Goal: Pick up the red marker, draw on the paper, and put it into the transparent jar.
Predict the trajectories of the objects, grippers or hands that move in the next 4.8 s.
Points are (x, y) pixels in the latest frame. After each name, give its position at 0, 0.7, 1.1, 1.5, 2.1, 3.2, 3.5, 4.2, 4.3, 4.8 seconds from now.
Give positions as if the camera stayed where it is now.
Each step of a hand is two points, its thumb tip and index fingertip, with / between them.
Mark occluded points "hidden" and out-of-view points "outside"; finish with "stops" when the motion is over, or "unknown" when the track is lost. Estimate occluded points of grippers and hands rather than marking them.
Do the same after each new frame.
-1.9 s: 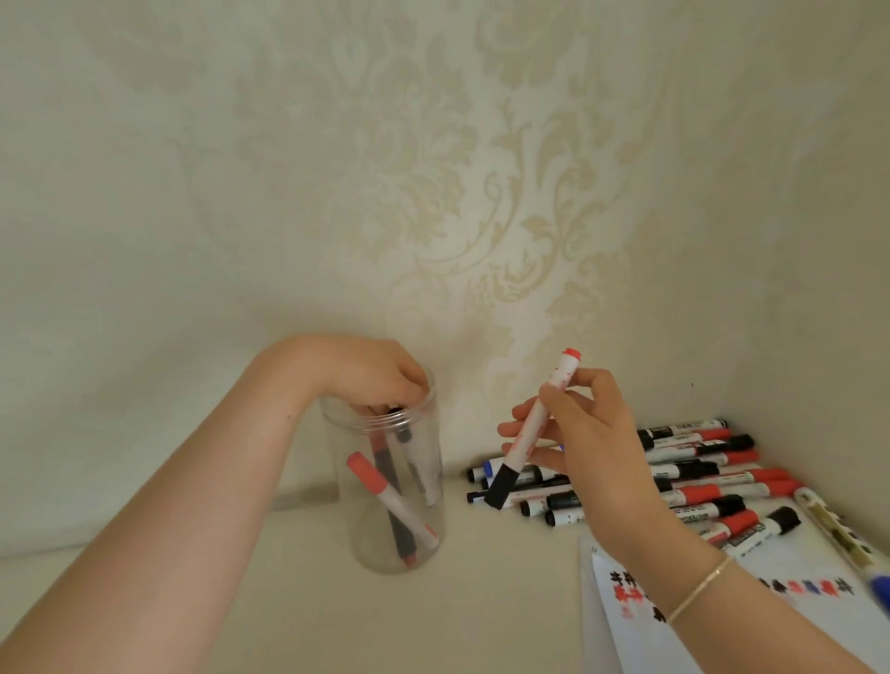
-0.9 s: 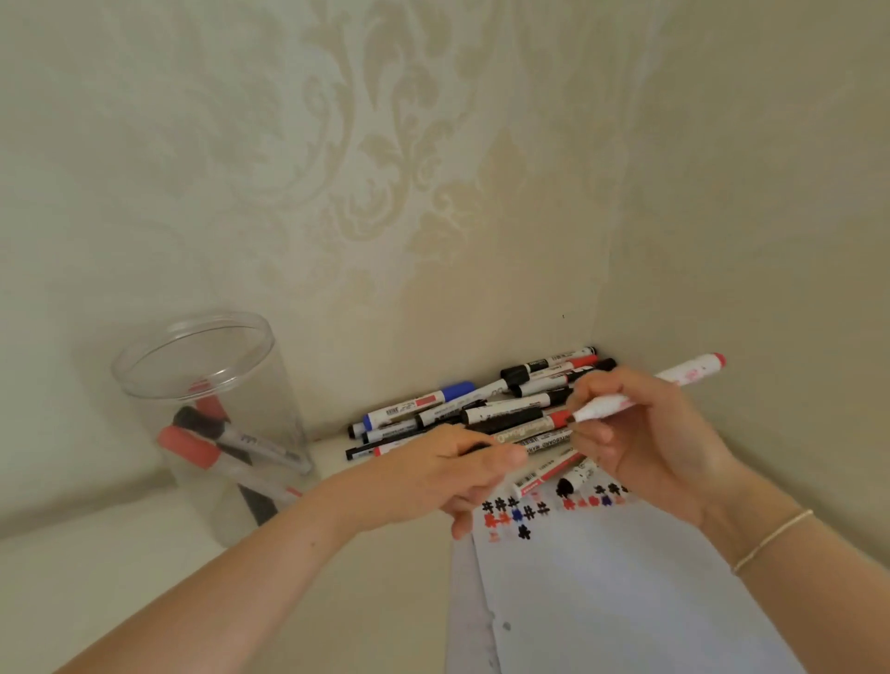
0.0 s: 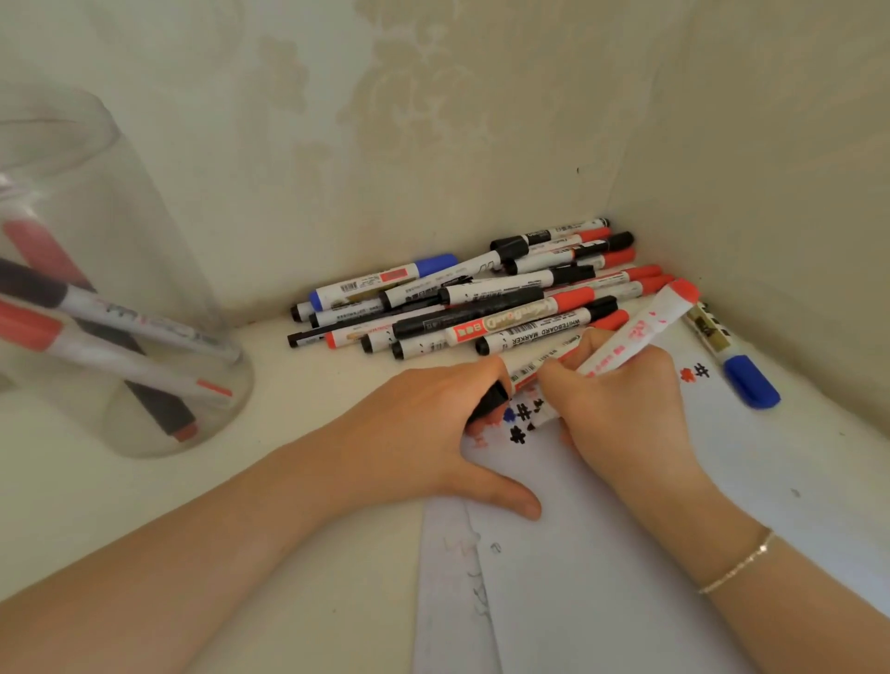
white marker with red end and red print: (615, 354) (629, 350) (617, 350) (620, 349) (648, 360) (543, 379) (476, 298) outside outside (216, 306)
wide black marker cap: (488, 402) (487, 403) (486, 402) (486, 403) (482, 389) (438, 384) (361, 308) hidden hidden (112, 223)
white marker with red end: (375, 328) (375, 328) (375, 328) (375, 328) (375, 328) (375, 328) (375, 328) (375, 328) (375, 328) (336, 356)
left hand: (552, 514)/(499, 414) (550, 513)/(502, 417) (550, 513)/(504, 415) (548, 518)/(502, 417) (507, 396)/(514, 399) (518, 355)/(490, 409) (434, 245)/(414, 274) unknown
right hand: (550, 371)/(575, 391) (556, 368)/(582, 386) (550, 378)/(579, 394) (553, 370)/(584, 391) (584, 323)/(579, 353) (538, 326)/(568, 373) (499, 229)/(518, 282) (283, 187)/(281, 223) (348, 294)/(337, 280) (341, 330)/(321, 318)

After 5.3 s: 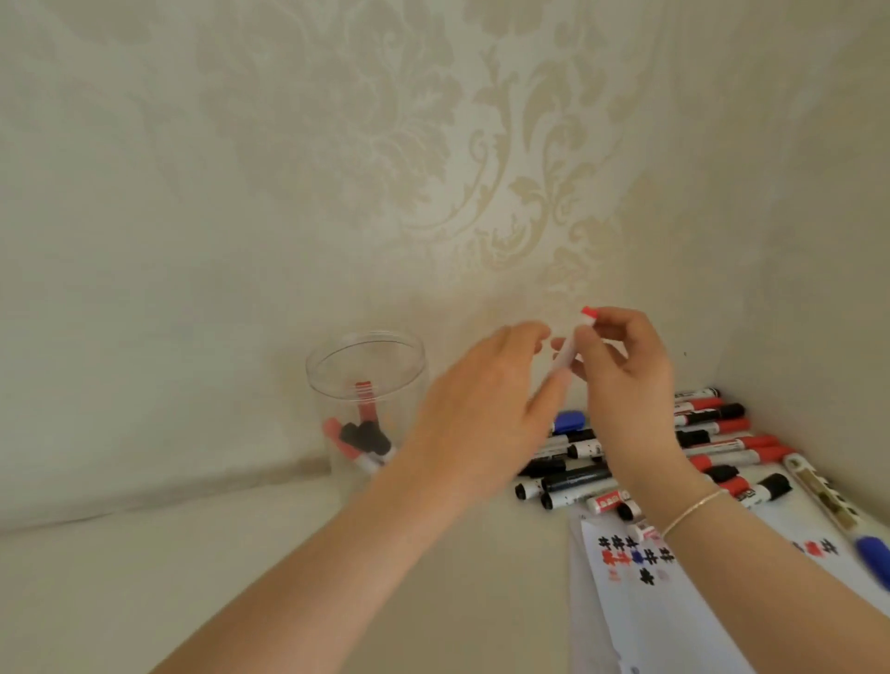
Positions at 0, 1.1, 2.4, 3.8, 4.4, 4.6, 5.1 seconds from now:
white marker with red end: (570, 347) (712, 445) (697, 478) (757, 510) (734, 519) stops
red marker cap: hidden hidden (628, 509) (595, 528) stops
left hand: (573, 363)/(556, 326) (682, 497)/(634, 550) (686, 504)/(653, 506) (659, 633)/(631, 529) (666, 635)/(653, 519) stops
right hand: (584, 322)/(580, 312) (622, 448)/(652, 494) (628, 474)/(646, 514) (671, 502)/(690, 523) (673, 525)/(701, 547) (680, 523)/(710, 549) (674, 526)/(700, 549)

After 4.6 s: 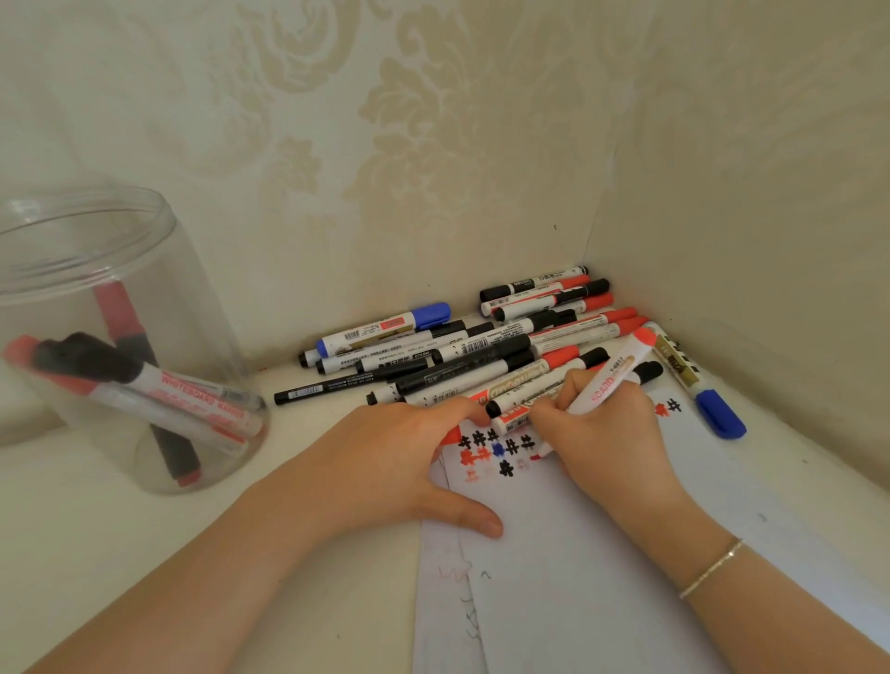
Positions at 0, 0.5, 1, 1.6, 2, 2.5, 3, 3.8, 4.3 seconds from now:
white marker with red end: (595, 391) (595, 395) (592, 393) (585, 392) (544, 404) (472, 416) (482, 412) (100, 66) (63, 203)
red marker cap: (451, 435) (450, 437) (449, 436) (466, 418) (455, 425) hidden hidden outside (20, 123)
left hand: (520, 527)/(514, 407) (519, 528)/(516, 405) (514, 529)/(510, 408) (492, 428)/(486, 436) (499, 426)/(502, 439) (464, 363)/(460, 441) (464, 354)/(459, 435) outside (78, 165)/(21, 105)
right hand: (542, 407)/(569, 427) (536, 411)/(560, 429) (539, 411)/(567, 429) (542, 371)/(539, 393) (528, 368)/(501, 397) (491, 406)/(480, 406) (483, 379)/(495, 418) (172, 124)/(152, 118) (78, 186)/(114, 196)

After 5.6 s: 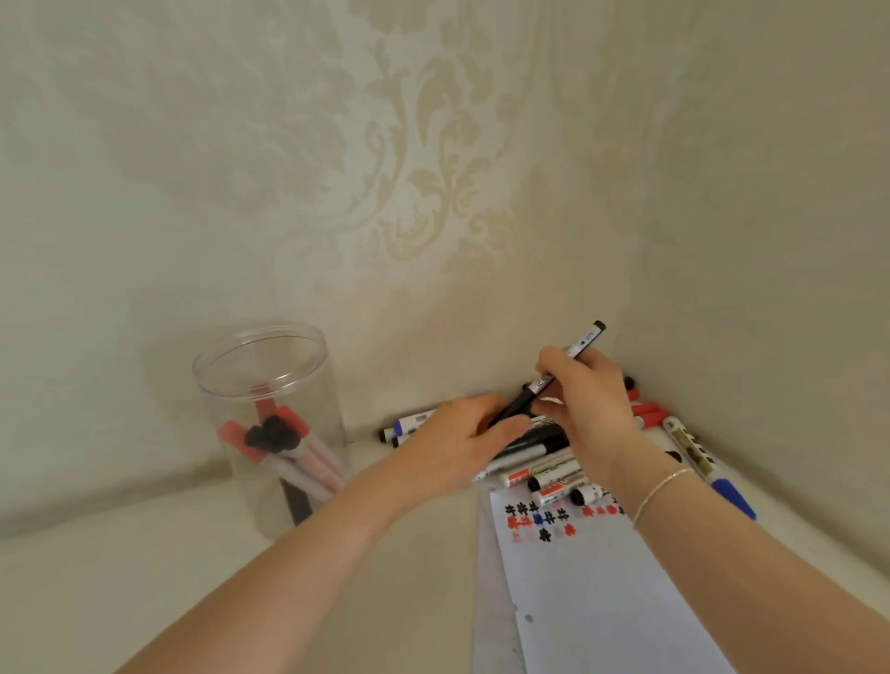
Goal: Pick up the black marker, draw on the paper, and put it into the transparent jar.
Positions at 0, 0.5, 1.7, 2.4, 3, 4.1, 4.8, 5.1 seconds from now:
slim all-black marker: (548, 378) (592, 404) (638, 473) (641, 470) (635, 471) (631, 475) (593, 486) (590, 487)
slim black marker cap: (503, 416) (546, 444) (520, 508) (519, 508) (521, 509) (535, 492) (535, 498) (535, 500)
left hand: (529, 414)/(513, 437) (588, 436)/(594, 466) (571, 580)/(550, 509) (570, 575)/(550, 507) (571, 578)/(552, 508) (556, 501)/(545, 501) (568, 500)/(564, 497) (572, 503)/(560, 495)
right hand: (535, 363)/(548, 368) (526, 404)/(543, 431) (593, 474)/(608, 488) (599, 475)/(614, 488) (597, 477)/(613, 490) (601, 437)/(590, 465) (586, 436)/(575, 485) (578, 444)/(591, 509)

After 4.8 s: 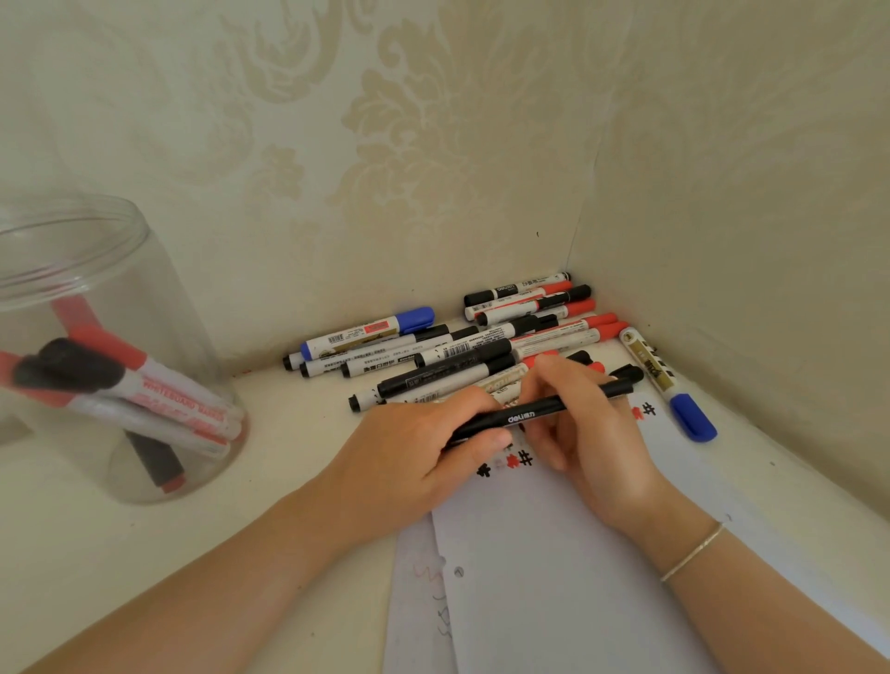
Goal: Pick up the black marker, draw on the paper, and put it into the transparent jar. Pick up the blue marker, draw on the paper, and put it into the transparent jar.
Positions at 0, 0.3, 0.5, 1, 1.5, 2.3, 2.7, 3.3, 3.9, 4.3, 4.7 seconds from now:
slim all-black marker: (540, 410) (536, 411) (535, 408) (338, 174) (23, 137) (168, 333) (192, 365) stops
slim black marker cap: (470, 428) (469, 431) (470, 426) (201, 159) outside (103, 263) (168, 341) stops
blue marker with white and gold barrel: (367, 335) (367, 335) (367, 335) (367, 335) (367, 335) (335, 282) (453, 264) (565, 322) (615, 366) (595, 388) (596, 387)
blue marker cap: (414, 320) (414, 320) (414, 320) (414, 320) (414, 320) (408, 317) (405, 315) (499, 361) (458, 412) (472, 432) (471, 434)
left hand: (508, 432)/(504, 427) (513, 435)/(499, 425) (510, 428)/(488, 424) (278, 164)/(236, 137) outside (158, 264)/(100, 299) (437, 298)/(406, 284) (554, 354)/(534, 412) (536, 457)/(466, 439) (526, 518)/(465, 447) (524, 522)/(461, 450)
right hand: (534, 352)/(519, 411) (524, 361)/(536, 439) (522, 357)/(527, 423) (399, 152)/(374, 162) (338, 330)/(310, 309) (298, 284)/(297, 257) (458, 204)/(476, 195) (500, 329)/(516, 352) (558, 375)/(570, 384) (551, 394)/(565, 406) (547, 399)/(553, 408)

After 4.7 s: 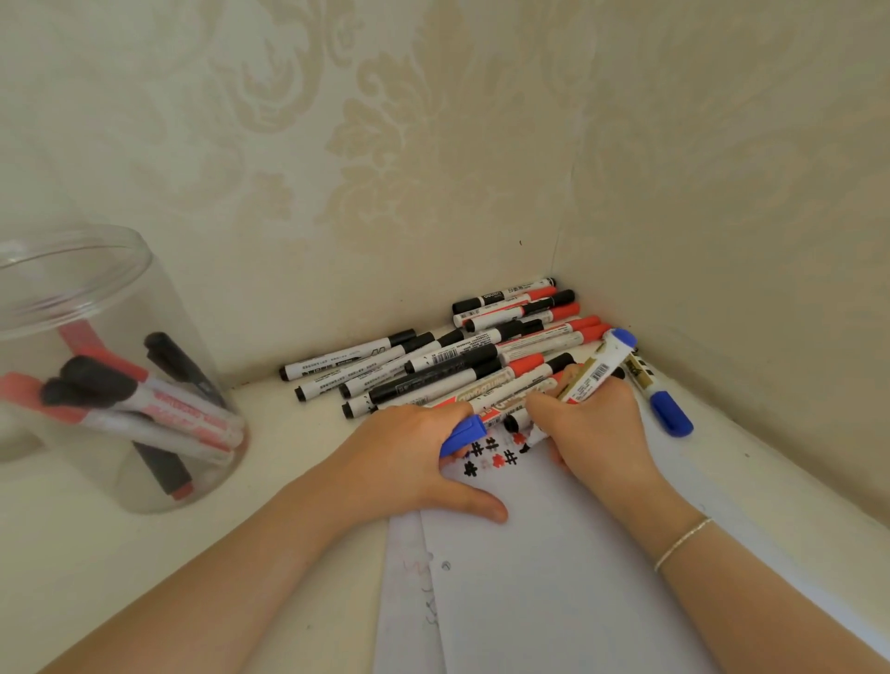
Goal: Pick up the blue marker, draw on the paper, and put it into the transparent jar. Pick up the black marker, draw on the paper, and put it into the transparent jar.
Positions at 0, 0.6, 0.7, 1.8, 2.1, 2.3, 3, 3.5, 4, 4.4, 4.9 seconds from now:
blue marker with white and gold barrel: (581, 388) (575, 389) (574, 388) (530, 413) (528, 408) (527, 407) (397, 257) outside (126, 279) (162, 376) (162, 376)
blue marker cap: (463, 436) (463, 435) (463, 435) (466, 440) (468, 437) (466, 433) (314, 268) outside (87, 254) (126, 344) (126, 344)
white marker with black cap and black end: (362, 368) (362, 368) (362, 368) (362, 368) (362, 368) (362, 368) (362, 368) (362, 368) (377, 367) (354, 261) (523, 312)
left hand: (509, 518)/(449, 451) (510, 515)/(454, 452) (510, 515)/(457, 449) (501, 450)/(479, 442) (502, 443)/(484, 436) (506, 437)/(485, 434) (391, 255)/(338, 239) outside (115, 274)/(109, 297) (141, 163)/(163, 193) (495, 352)/(501, 356)
right hand: (531, 400)/(536, 408) (519, 400)/(526, 400) (522, 401)/(532, 403) (492, 398)/(505, 407) (535, 362)/(516, 384) (528, 365)/(527, 396) (410, 218)/(405, 235) (253, 261)/(264, 294) (337, 421)/(318, 396) (328, 191)/(326, 168) (443, 322)/(473, 319)

